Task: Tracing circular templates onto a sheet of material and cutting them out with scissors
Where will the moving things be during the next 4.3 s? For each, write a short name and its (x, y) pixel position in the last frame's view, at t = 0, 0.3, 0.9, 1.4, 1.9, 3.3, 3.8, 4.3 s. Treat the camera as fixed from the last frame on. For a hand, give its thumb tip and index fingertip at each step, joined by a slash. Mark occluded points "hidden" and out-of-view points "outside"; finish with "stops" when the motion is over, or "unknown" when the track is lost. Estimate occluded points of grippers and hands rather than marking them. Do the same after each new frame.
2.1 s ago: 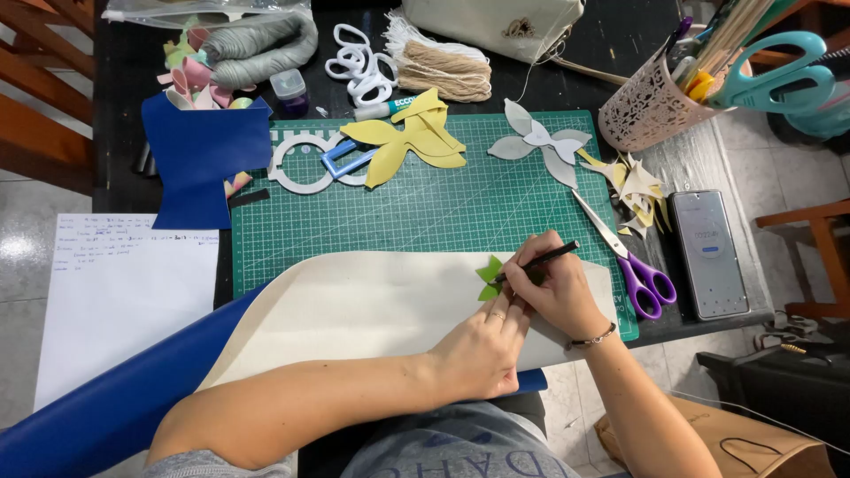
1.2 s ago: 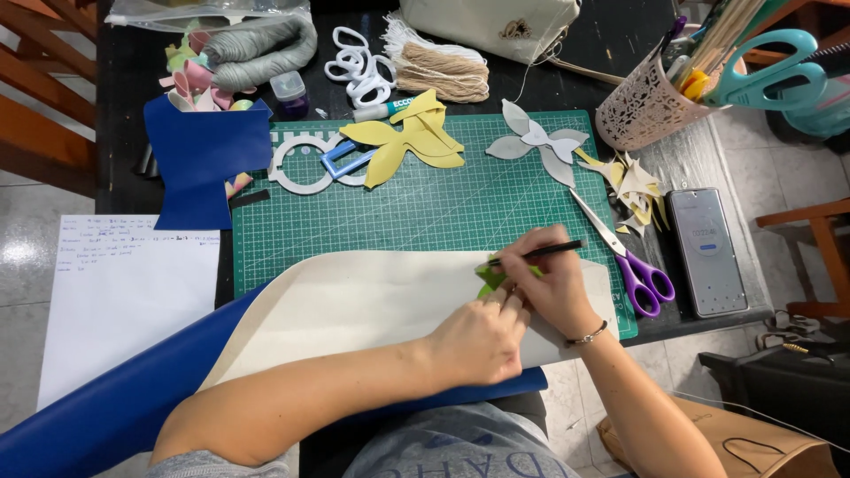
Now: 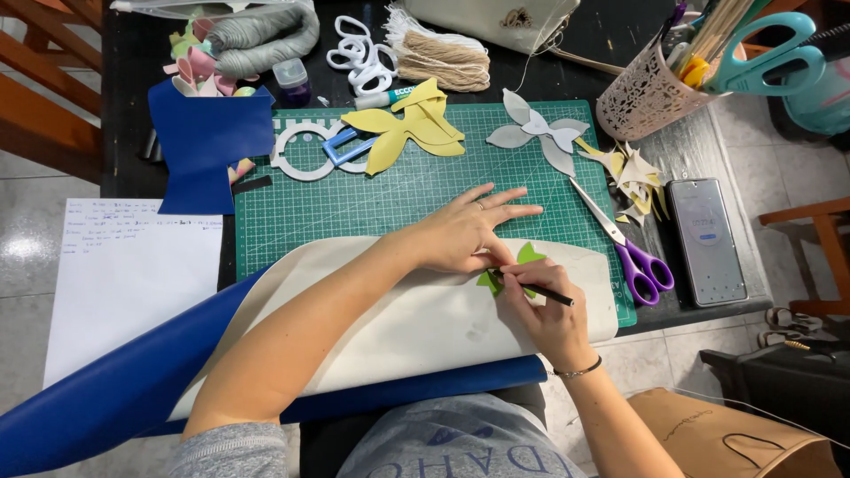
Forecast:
black pen: (533, 287) (579, 305) (586, 287) (580, 295) (540, 280) (532, 287) (542, 289) (560, 284)
left hand: (496, 265)/(515, 273) (493, 261)/(522, 275) (500, 256)/(524, 261) (497, 266)/(521, 267) (498, 267)/(521, 267) (493, 280)/(519, 268) stops
right hand: (502, 277)/(523, 278) (551, 276)/(555, 270) (526, 291)/(538, 264) (590, 302)/(552, 282) (515, 267)/(536, 270) (504, 279)/(524, 280) (514, 281)/(534, 284) (534, 277)/(552, 279)

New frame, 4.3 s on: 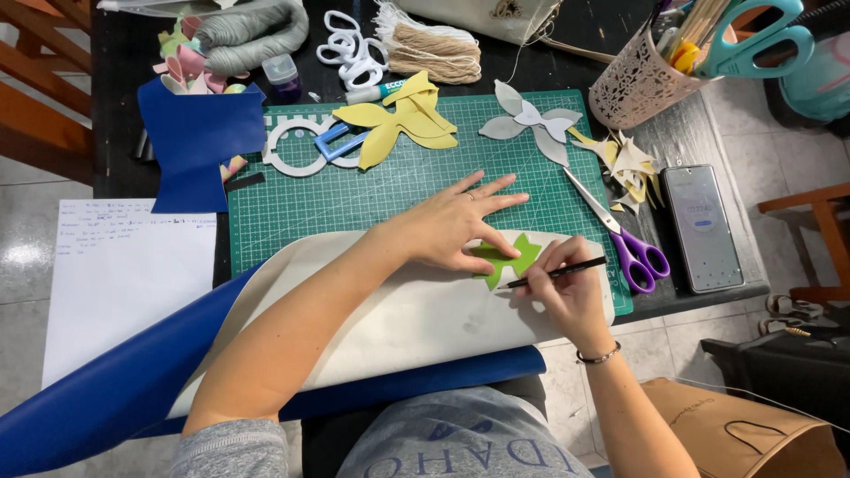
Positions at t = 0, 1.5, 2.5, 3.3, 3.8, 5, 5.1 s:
black pen: (556, 272) (563, 254) (584, 265) (586, 253) (598, 252) (579, 259) (575, 254)
left hand: (491, 273)/(516, 258) (493, 274)/(519, 259) (505, 273)/(522, 277) (508, 273)/(513, 280) (508, 274)/(518, 280) (497, 297)/(504, 233) (498, 297)/(507, 227)
right hand: (531, 266)/(549, 267) (535, 253)/(558, 249) (557, 268)/(571, 265) (561, 255)/(577, 250) (574, 251)/(588, 249) (526, 283)/(538, 231) (524, 284)/(533, 227)

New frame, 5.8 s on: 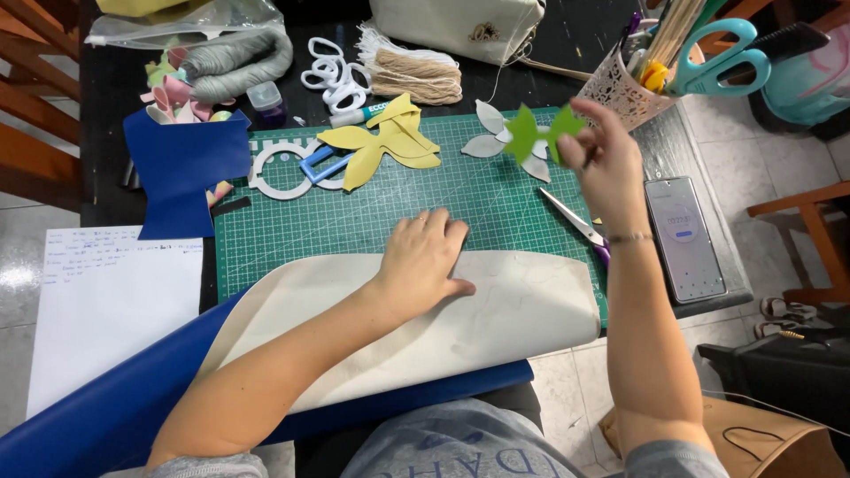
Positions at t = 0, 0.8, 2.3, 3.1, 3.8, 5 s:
black pen: (563, 265) (571, 258) (556, 251) (571, 263) (672, 376) hidden
white double-ring plastic template: (309, 166) (309, 166) (309, 166) (309, 166) (309, 166) (274, 169)
rolled blue sheet with white backing: (332, 340) (331, 349) (321, 318) stops
left hand: (470, 295)/(456, 234) (454, 258)/(436, 266) (488, 292)/(468, 223) (485, 290)/(469, 223) (481, 291)/(466, 225) (476, 289)/(460, 235)
right hand: (559, 136)/(571, 103) (519, 271)/(522, 242) (514, 273)/(522, 266) (523, 280)/(524, 264) (630, 371)/(617, 351) (289, 207)/(264, 150)

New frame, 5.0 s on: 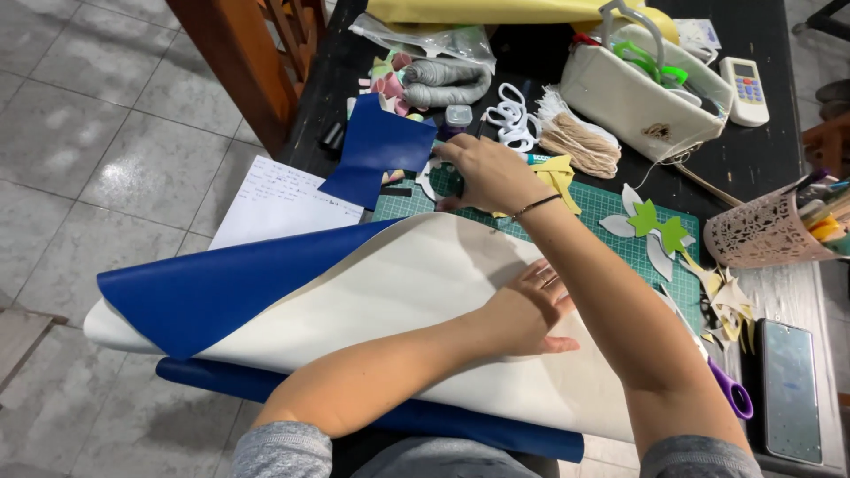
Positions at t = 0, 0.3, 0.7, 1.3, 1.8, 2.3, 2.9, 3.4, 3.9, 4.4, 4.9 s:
black pen: hidden hidden (657, 303) (704, 382) (746, 453) (739, 450) (729, 419) (744, 412) (755, 411) (746, 422) (751, 424)
white double-ring plastic template: (441, 177) (450, 169) (610, 177) (678, 375) (670, 384) (694, 387) (674, 364) stops
left hand: (581, 352)/(577, 297) (580, 348)/(581, 295) (595, 355)/(591, 261) (632, 388)/(664, 319) (624, 351)/(651, 317) (657, 389)/(682, 319) (649, 382)/(677, 295) (653, 367)/(677, 299) (654, 371)/(678, 291) (652, 367)/(663, 310) (654, 364)/(663, 307)
right hand: (440, 213)/(441, 158) (440, 205)/(433, 143) (631, 229)/(673, 139) (700, 418)/(732, 369) (665, 433)/(696, 444) (670, 419)/(727, 401) (663, 406)/(709, 375) (669, 401)/(728, 366) (671, 398)/(735, 368) (664, 407)/(730, 382) (669, 405)/(742, 383)

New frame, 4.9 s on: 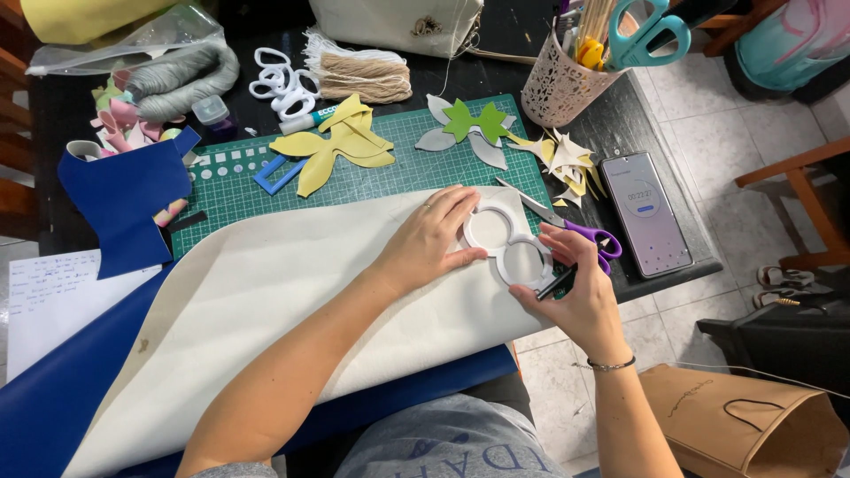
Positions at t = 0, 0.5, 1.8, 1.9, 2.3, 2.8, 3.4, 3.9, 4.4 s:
left hand: (488, 257)/(478, 200) (488, 260)/(479, 196) (475, 233)/(475, 194) (460, 222)/(475, 191) (456, 229)/(476, 198) (482, 248)/(477, 206) (486, 254)/(482, 204) (485, 257)/(496, 208) (481, 261)/(507, 211)
right hand: (511, 288)/(558, 237) (512, 283)/(559, 233) (505, 293)/(553, 244) (503, 291)/(552, 239) (505, 292)/(554, 243) (508, 293)/(557, 247) (513, 294)/(560, 243) (511, 294)/(555, 241) (505, 294)/(538, 242)

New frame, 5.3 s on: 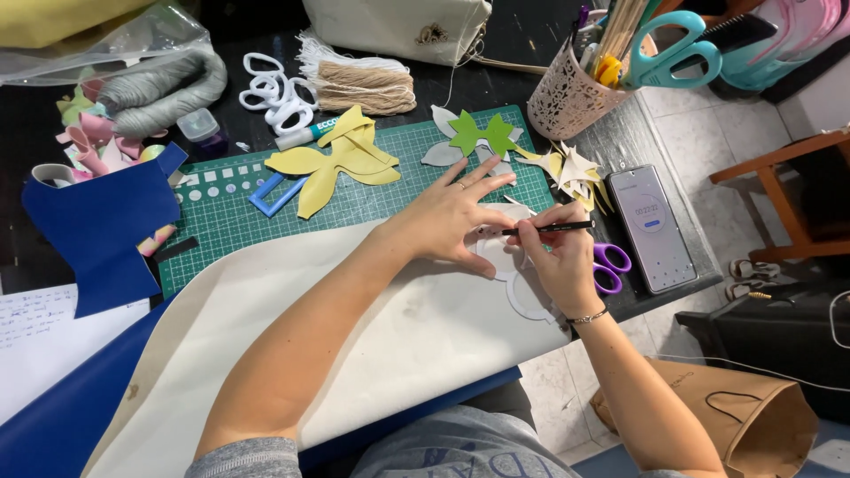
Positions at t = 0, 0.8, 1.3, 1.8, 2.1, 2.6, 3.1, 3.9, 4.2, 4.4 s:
black pen: (547, 228) (552, 248) (560, 269) (563, 278) (587, 270) (577, 265) (594, 277) (593, 310) (606, 284) (562, 253)
right hand: (526, 224)/(543, 224) (529, 239)/(546, 243) (540, 255)/(555, 262) (544, 263)/(560, 270) (569, 255)/(584, 265) (558, 255)/(575, 261) (572, 264)/(588, 272) (574, 292)/(590, 305) (585, 266)/(600, 269) (531, 249)/(552, 246)

